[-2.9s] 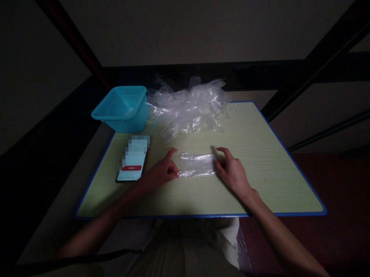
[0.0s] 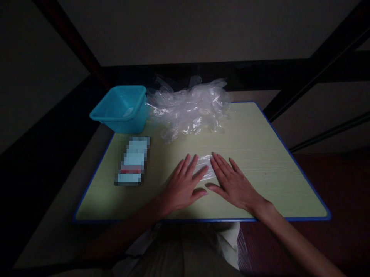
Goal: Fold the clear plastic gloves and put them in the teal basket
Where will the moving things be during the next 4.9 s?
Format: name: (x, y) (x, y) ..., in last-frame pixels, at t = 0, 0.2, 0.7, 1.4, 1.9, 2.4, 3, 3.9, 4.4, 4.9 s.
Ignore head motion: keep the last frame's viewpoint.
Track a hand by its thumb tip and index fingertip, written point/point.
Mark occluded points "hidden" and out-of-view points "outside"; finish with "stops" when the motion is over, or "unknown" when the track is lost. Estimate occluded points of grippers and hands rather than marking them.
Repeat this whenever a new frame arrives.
clear plastic glove: (202, 167) (203, 166) (204, 166) (205, 166) (207, 166) (200, 169) (198, 159) (198, 155) (198, 153) (200, 153)
right hand: (207, 187)/(211, 157) (207, 187)/(210, 158) (217, 172)/(223, 169) (220, 168)/(224, 160) (221, 167)/(226, 157) (220, 167)/(226, 154) (209, 146)/(209, 147) (205, 152)/(207, 155) (207, 152)/(215, 147) (209, 151)/(212, 146)

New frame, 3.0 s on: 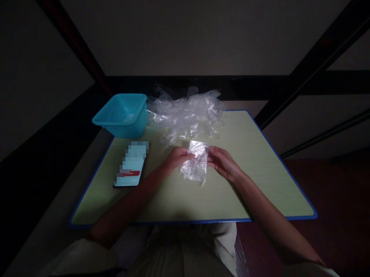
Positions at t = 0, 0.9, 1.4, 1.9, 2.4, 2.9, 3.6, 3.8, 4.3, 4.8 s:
left hand: (198, 158)/(196, 159) (190, 157)/(190, 159) (190, 155)/(184, 143) (190, 155)/(187, 144) (188, 157)/(191, 152) (187, 156)/(192, 154) (187, 156)/(191, 156) stops
right hand: (206, 150)/(206, 151) (202, 156)/(204, 158) (203, 155)/(211, 151) (206, 155)/(208, 150) (205, 158)/(203, 151) (206, 157)/(203, 153) (207, 156)/(204, 156) (207, 155)/(204, 158) (207, 155)/(204, 158) (206, 157)/(206, 159)

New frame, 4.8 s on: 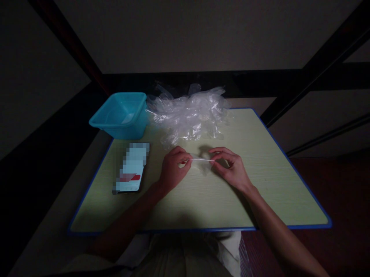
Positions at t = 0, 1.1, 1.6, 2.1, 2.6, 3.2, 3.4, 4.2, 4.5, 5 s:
left hand: (190, 159)/(193, 162) (199, 166)/(198, 161) (199, 166)/(196, 160) (201, 161)/(198, 160) (196, 166)/(198, 162) (201, 164)/(197, 146) (201, 163)/(205, 158) (199, 168)/(202, 158) (199, 169)/(200, 155) (199, 169)/(199, 152)
right hand: (211, 161)/(210, 164) (211, 154)/(214, 154) (207, 159)/(210, 160) (209, 157)/(215, 158) (204, 168)/(204, 158) (207, 162)/(204, 155) (207, 162)/(204, 154) (207, 168)/(202, 157) (207, 168)/(202, 151) (207, 168)/(204, 148)

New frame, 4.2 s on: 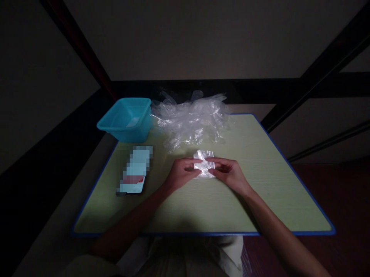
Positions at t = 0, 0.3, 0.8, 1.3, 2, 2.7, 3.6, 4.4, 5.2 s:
clear plastic glove: (204, 164) (204, 163) (205, 162) (204, 162) (204, 162) (202, 162) (111, 173) (126, 156) (179, 157)
teal plastic basket: (127, 119) (127, 119) (127, 119) (127, 119) (127, 119) (127, 119) hidden (200, 176) (206, 182)
left hand: (201, 171)/(204, 161) (201, 172)/(202, 158) (201, 172)/(201, 156) (204, 171)/(200, 154) (203, 173)/(200, 154) (201, 170)/(201, 157) (113, 185)/(108, 168) (124, 170)/(116, 147) (173, 164)/(175, 145)
right hand: (209, 171)/(204, 161) (209, 171)/(205, 155) (209, 171)/(206, 152) (210, 169)/(208, 164) (210, 170)/(207, 151) (210, 169)/(207, 154) unknown

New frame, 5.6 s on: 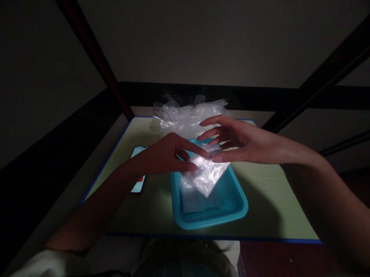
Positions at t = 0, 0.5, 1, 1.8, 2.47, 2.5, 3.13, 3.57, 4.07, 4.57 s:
clear plastic glove: (205, 169) (205, 152) (201, 150) (195, 167) (200, 167) stops
left hand: (197, 169)/(207, 160) (198, 152)/(208, 142) (195, 148)/(203, 137) (192, 154)/(196, 158) (193, 163)/(198, 170) (193, 164)/(198, 170) (202, 163)/(206, 165) (197, 169)/(204, 173) (191, 175)/(203, 179) unknown
right hand: (213, 160)/(199, 131) (206, 153)/(194, 125) (229, 152)/(224, 132) (236, 160)/(231, 145) (237, 165)/(232, 149) (238, 165)/(232, 149) (238, 169)/(231, 154) (238, 170)/(231, 154) (238, 171)/(230, 156) (236, 172)/(228, 159)

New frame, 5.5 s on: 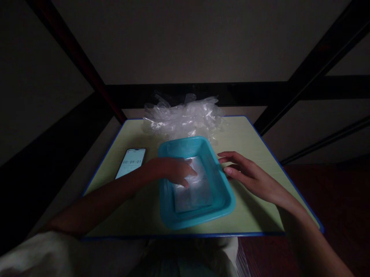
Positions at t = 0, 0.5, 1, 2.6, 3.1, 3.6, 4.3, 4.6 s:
clear plastic glove: (190, 168) (161, 147) (128, 121) stops
teal plastic basket: (195, 183) (195, 183) (194, 183) hidden (127, 122) (123, 121) stops
clear plastic glove: hidden hidden hidden hidden hidden (187, 122) (178, 132) (184, 153)
right hand: (224, 168)/(216, 161) (220, 173)/(219, 165) (219, 181)/(221, 174) (207, 168)/(204, 164) (199, 162)/(197, 157) (186, 129)/(184, 116) (206, 145)/(201, 134) (219, 184)/(206, 175)

